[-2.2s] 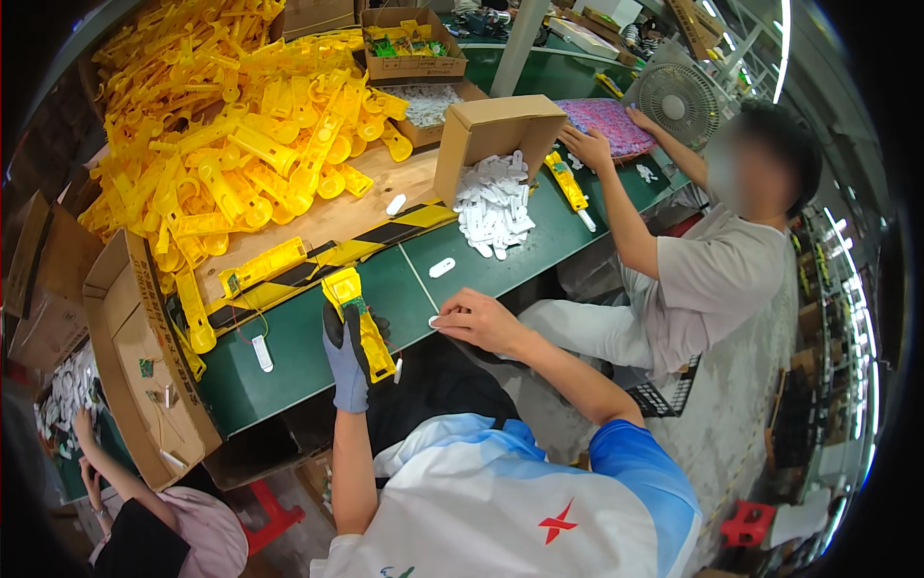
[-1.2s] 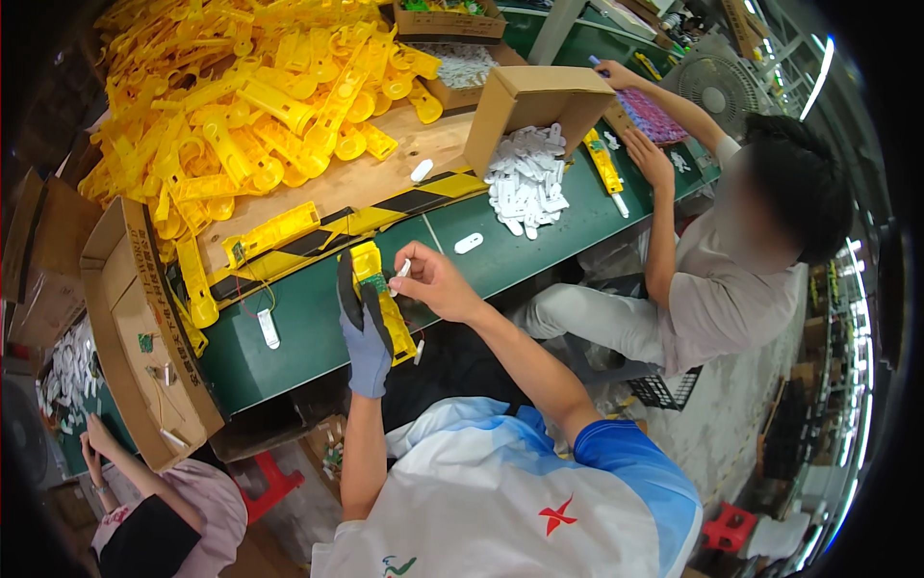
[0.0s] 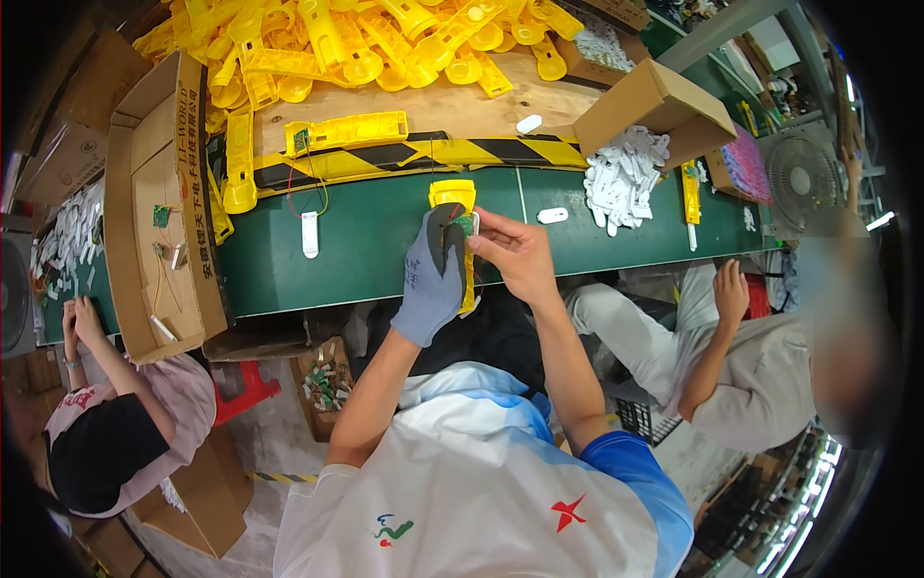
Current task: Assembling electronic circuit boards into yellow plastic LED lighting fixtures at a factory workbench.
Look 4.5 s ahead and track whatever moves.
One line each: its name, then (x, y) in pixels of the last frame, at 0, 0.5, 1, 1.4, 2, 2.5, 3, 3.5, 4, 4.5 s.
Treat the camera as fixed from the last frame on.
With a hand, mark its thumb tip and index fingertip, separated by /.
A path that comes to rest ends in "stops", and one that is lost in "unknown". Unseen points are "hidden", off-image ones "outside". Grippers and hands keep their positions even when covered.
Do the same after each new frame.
yellow lamp housing with circuit board: (458, 243) (456, 244) (453, 238) (440, 243) (430, 242) (508, 256) (668, 214) (673, 200) (684, 205) (684, 205)
small white oval plastic piece: (475, 224) (472, 226) (470, 221) (456, 225) hidden hidden hidden hidden hidden hidden
left hand: (461, 237)/(457, 212) (461, 237)/(452, 215) (459, 235)/(452, 219) (441, 230)/(418, 195) (429, 208)/(398, 180) (505, 230)/(489, 193) (491, 272)/(502, 238) (486, 281)/(501, 250) (494, 278)/(507, 253) (495, 272)/(505, 252)
right hand: (472, 243)/(470, 207) (470, 245)/(466, 212) (470, 248)/(469, 214) (461, 295)/(483, 227) (484, 321)/(475, 308) (501, 323)/(523, 272) (662, 236)/(680, 234) (669, 216)/(690, 223) (646, 191)/(673, 176) (614, 179)/(651, 166)

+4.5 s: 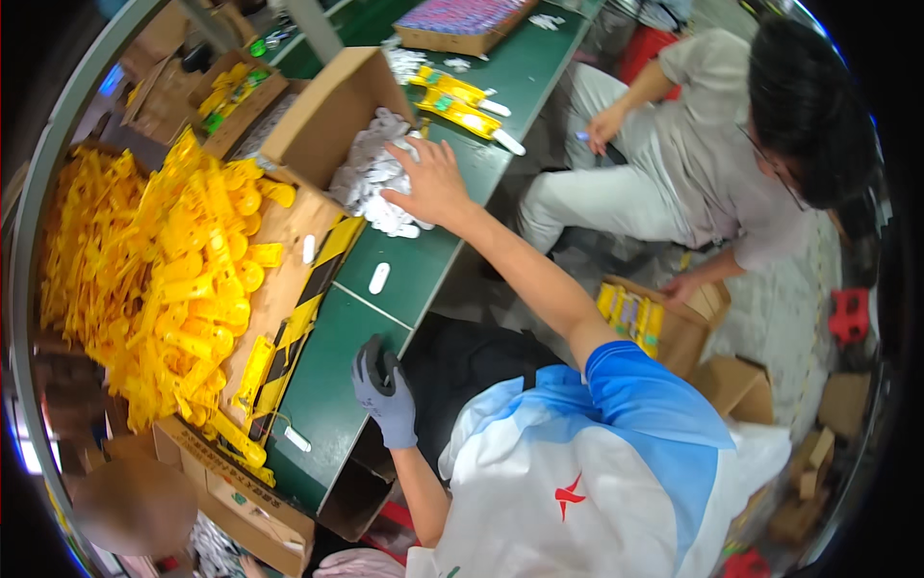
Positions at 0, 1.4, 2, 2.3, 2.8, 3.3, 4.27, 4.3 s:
yellow lamp housing: (256, 371) (314, 349) (339, 368) (344, 403) (352, 484) (319, 435) (330, 438) (330, 440)
green circuit board with wires and white end piece: (244, 406) (244, 406) (244, 406) (244, 406) (304, 355) (345, 406) (357, 415) (354, 416)
left hand: (390, 355)/(379, 339) (327, 367)/(306, 340) (333, 393)/(320, 374) (331, 425)/(328, 397) (345, 500)/(340, 470) (328, 436)/(308, 420) (354, 425)/(319, 410) (353, 426)/(318, 413)
right hand: (387, 192)/(391, 147) (375, 296)/(360, 263) (368, 360)/(349, 351) (365, 385)/(351, 373) (316, 423)/(306, 421) (258, 376)/(258, 367) (292, 307)/(293, 306) (292, 306)/(292, 306)

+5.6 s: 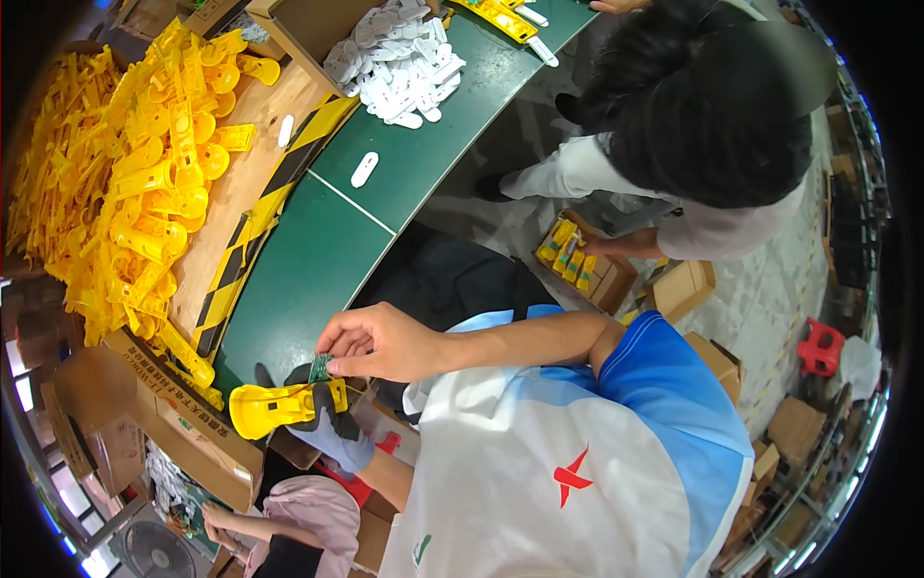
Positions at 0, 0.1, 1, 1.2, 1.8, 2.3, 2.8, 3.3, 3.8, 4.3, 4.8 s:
yellow lamp housing: (289, 406) (287, 400) (298, 388) (289, 378) (328, 305) (335, 304) (334, 308) (345, 306) (354, 313) (320, 295) (319, 281)
green circuit board with wires and white end piece: (321, 368) (324, 366) (336, 355) (333, 356) (317, 308) (331, 287) (332, 292) (339, 290) (348, 298) (311, 282) (310, 266)
small white oval plastic piece: (364, 169) (364, 169) (364, 169) (364, 169) (364, 169) (364, 169) (364, 169) (364, 169) (364, 169) (377, 179) (331, 246)
left hand: (312, 381)/(270, 368) (317, 373)/(273, 361) (337, 361)/(289, 357) (311, 366)/(283, 346) (297, 322)/(321, 288) (306, 311)/(336, 285) (319, 306)/(334, 291) (330, 309)/(339, 293) (346, 298)/(340, 291) (303, 282)/(314, 272) (295, 273)/(298, 260)
right hand: (335, 369)/(322, 350) (339, 375)/(327, 357) (353, 354)/(347, 345) (353, 351)/(346, 344) (325, 311)/(325, 303) (334, 283)/(335, 279) (337, 288)/(342, 285) (343, 288)/(357, 289) (351, 292)/(361, 294) (372, 188)/(371, 179) (327, 274)/(322, 269)

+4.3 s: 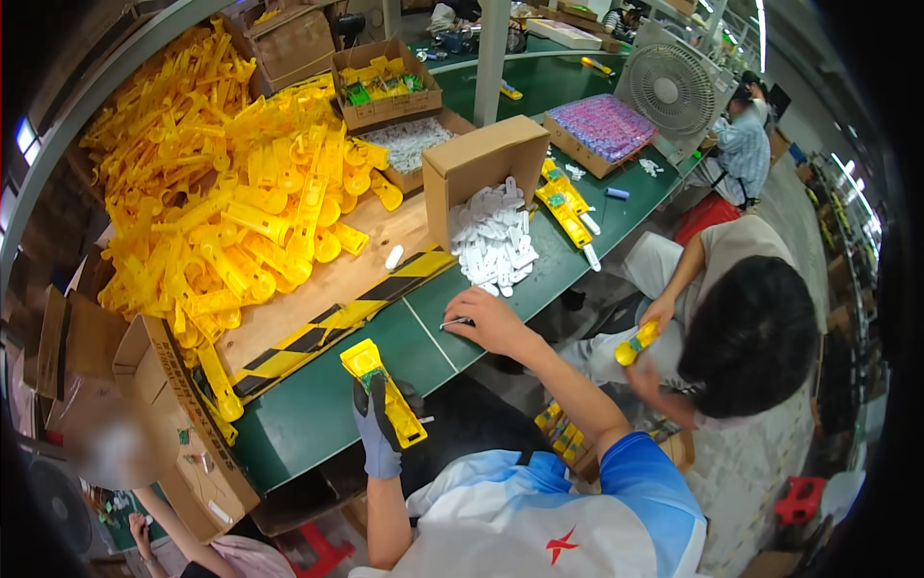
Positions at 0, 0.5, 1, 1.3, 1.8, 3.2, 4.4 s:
yellow lamp housing: (383, 392) (377, 381) (390, 373) (389, 374) (393, 372) (393, 376) (552, 226)
green circuit board with wires and white end piece: (372, 379) (369, 366) (385, 357) (383, 358) (387, 359) (389, 368) (553, 222)
small white oval plastic piece: (455, 322) (406, 358) (409, 351) (403, 351) (395, 351) (396, 360) hidden
left hand: (376, 376)/(382, 372) (364, 367)/(363, 357) (374, 365)/(383, 360) (376, 363)/(385, 360) (386, 365)/(368, 346) (394, 375)/(385, 363) (392, 428)/(385, 409)
right hand: (449, 327)/(449, 320) (394, 378)/(391, 373) (401, 359)/(406, 366) (397, 365)/(398, 360) (398, 369)/(383, 340) (408, 376)/(396, 354) (546, 237)/(565, 213)

